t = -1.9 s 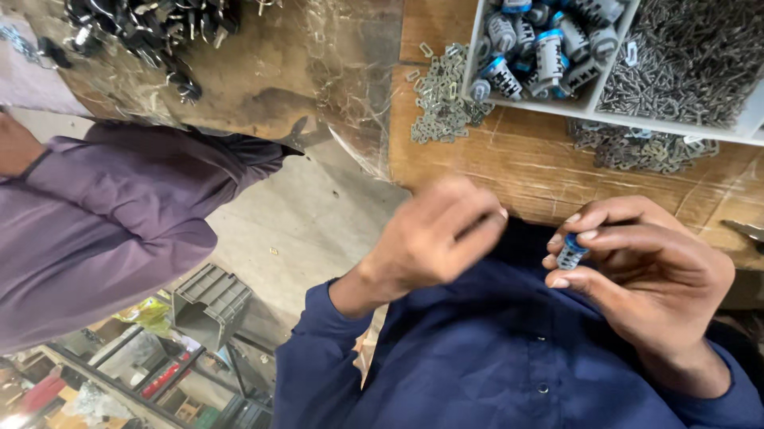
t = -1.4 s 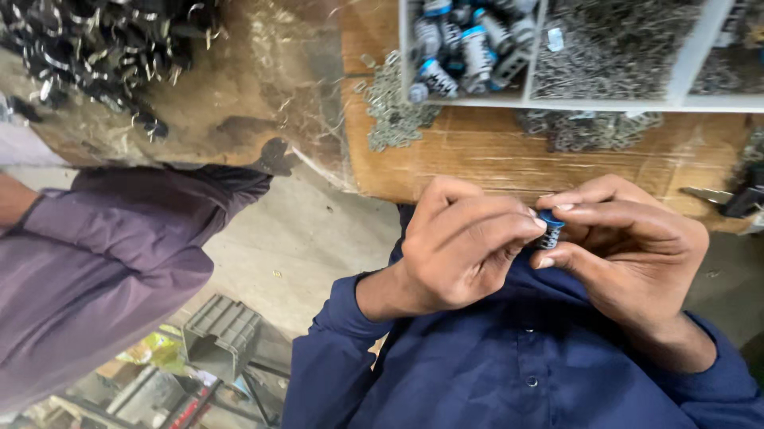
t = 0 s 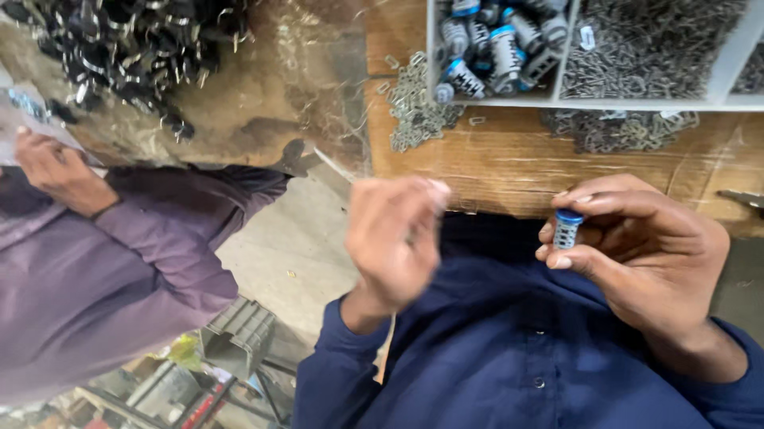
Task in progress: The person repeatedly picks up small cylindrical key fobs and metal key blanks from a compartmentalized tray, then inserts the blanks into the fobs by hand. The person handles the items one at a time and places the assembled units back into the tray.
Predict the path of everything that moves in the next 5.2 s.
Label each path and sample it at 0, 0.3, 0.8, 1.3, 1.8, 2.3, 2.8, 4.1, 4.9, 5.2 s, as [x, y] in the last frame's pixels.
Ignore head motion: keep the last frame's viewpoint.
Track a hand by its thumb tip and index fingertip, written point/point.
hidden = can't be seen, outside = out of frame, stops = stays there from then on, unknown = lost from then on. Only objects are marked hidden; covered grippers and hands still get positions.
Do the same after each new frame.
blue-capped lock cylinder: [566, 229] [566, 222] [589, 253] [594, 248] [590, 248] [593, 240] [726, 281] [698, 282] [615, 252] [636, 260]
small flat metal lock wafer: [476, 120] [476, 120] [495, 125] [487, 142] [506, 167] [635, 248] hidden hidden hidden hidden
left hand: [449, 196]/[451, 192] [542, 244]/[558, 233] [492, 200]/[485, 159] [491, 203]/[484, 148] [486, 218]/[492, 182] [570, 251]/[586, 246] [724, 211]/outside [628, 225]/[675, 199] [614, 278]/[664, 273] [620, 281]/[672, 275]
right hand: [568, 249]/[580, 203] [560, 246]/[575, 209] [579, 263]/[593, 224] [591, 259]/[604, 219] [592, 264]/[605, 226] [590, 259]/[609, 219] [698, 300]/[741, 266] [680, 293]/[713, 267] [606, 281]/[629, 237] [618, 285]/[646, 243]

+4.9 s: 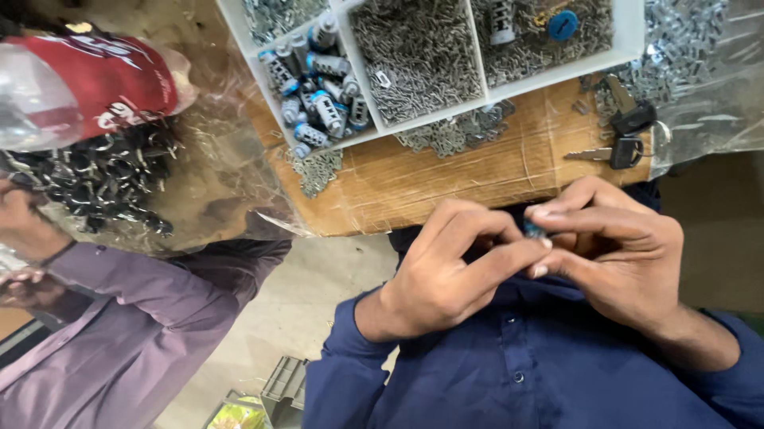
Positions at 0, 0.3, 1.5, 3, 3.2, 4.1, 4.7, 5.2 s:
blue-capped lock cylinder: [535, 231] [551, 234] [554, 239] [558, 228] [541, 242] [653, 197] [474, 246] [494, 306]
black-headed keys on a ring: [628, 133] [628, 133] [628, 133] [628, 133] [628, 133] [351, 207] [445, 248] [495, 308]
left hand: [515, 259]/[536, 246] [524, 259]/[542, 246] [519, 260]/[552, 250] [505, 246]/[521, 232] [506, 276]/[530, 264] [421, 245]/[411, 235] [398, 282]/[379, 283] [450, 344]/[471, 354]
right hand: [537, 259]/[541, 214] [545, 261]/[553, 216] [554, 261]/[564, 221] [555, 251]/[563, 210] [537, 261]/[543, 220] [660, 204]/[659, 185] [483, 246]/[475, 229] [514, 290]/[501, 237]

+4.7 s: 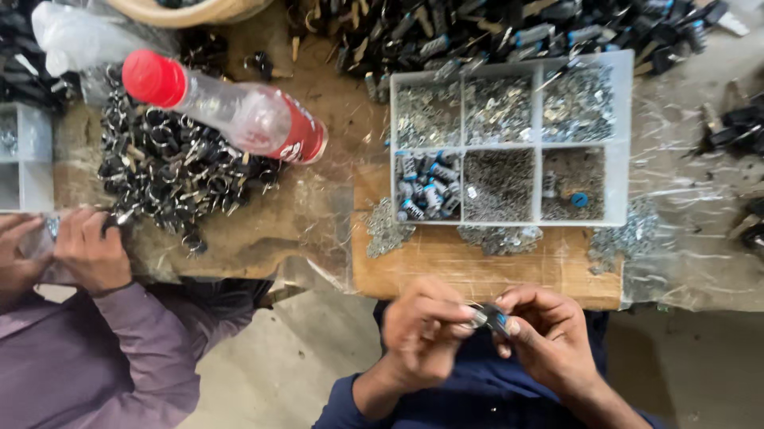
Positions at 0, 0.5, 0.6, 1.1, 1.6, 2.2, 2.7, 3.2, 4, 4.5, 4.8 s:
blue-capped lock cylinder: [503, 324] [543, 343] [314, 226] hidden hidden hidden hidden hidden hidden hidden hidden
black-headed keys on a ring: [485, 317] [555, 350] [282, 299] hidden hidden hidden hidden hidden hidden hidden hidden
blue-capped lock cylinder: hidden hidden hidden hidden [553, 142] [552, 154] [549, 159] [550, 171] [547, 156] [548, 170] [546, 174]
left hand: [469, 317]/[464, 309] [533, 341]/[557, 338] [510, 173]/[527, 154] [467, 186]/[476, 167] [517, 183]/[509, 172] [518, 168]/[512, 158] [533, 167]/[529, 156] [534, 167]/[529, 158] [526, 166]/[521, 156] [539, 162]/[533, 158] [543, 161]/[536, 157]
right hand: [510, 324]/[504, 311] [540, 355]/[532, 312] [595, 275]/[602, 240] [564, 162]/[563, 146] [570, 135]/[557, 126] [562, 146]/[546, 138] [551, 175]/[558, 145] [551, 184]/[563, 156] [551, 169]/[557, 138] [546, 180]/[563, 152] [544, 182]/[564, 161]

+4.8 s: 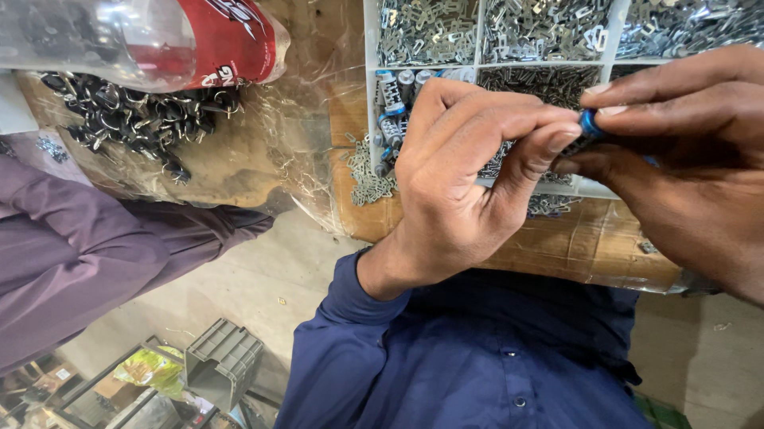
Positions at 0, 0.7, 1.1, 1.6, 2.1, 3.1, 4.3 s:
blue-capped lock cylinder: [583, 131] [591, 116] [589, 120] [587, 130] [604, 105] [568, 144] [610, 117]
left hand: [574, 132]/[561, 124] [560, 126]/[549, 121] [570, 141]/[562, 121] [559, 151]/[555, 131] [566, 129]/[562, 120] [560, 159]/[548, 136] [568, 152]/[564, 134]
right hand: [577, 142]/[620, 115] [586, 137]/[631, 89] [579, 142]/[622, 111] [579, 151]/[618, 126] [600, 128]/[628, 76] [580, 169]/[588, 137] [591, 143]/[634, 99]

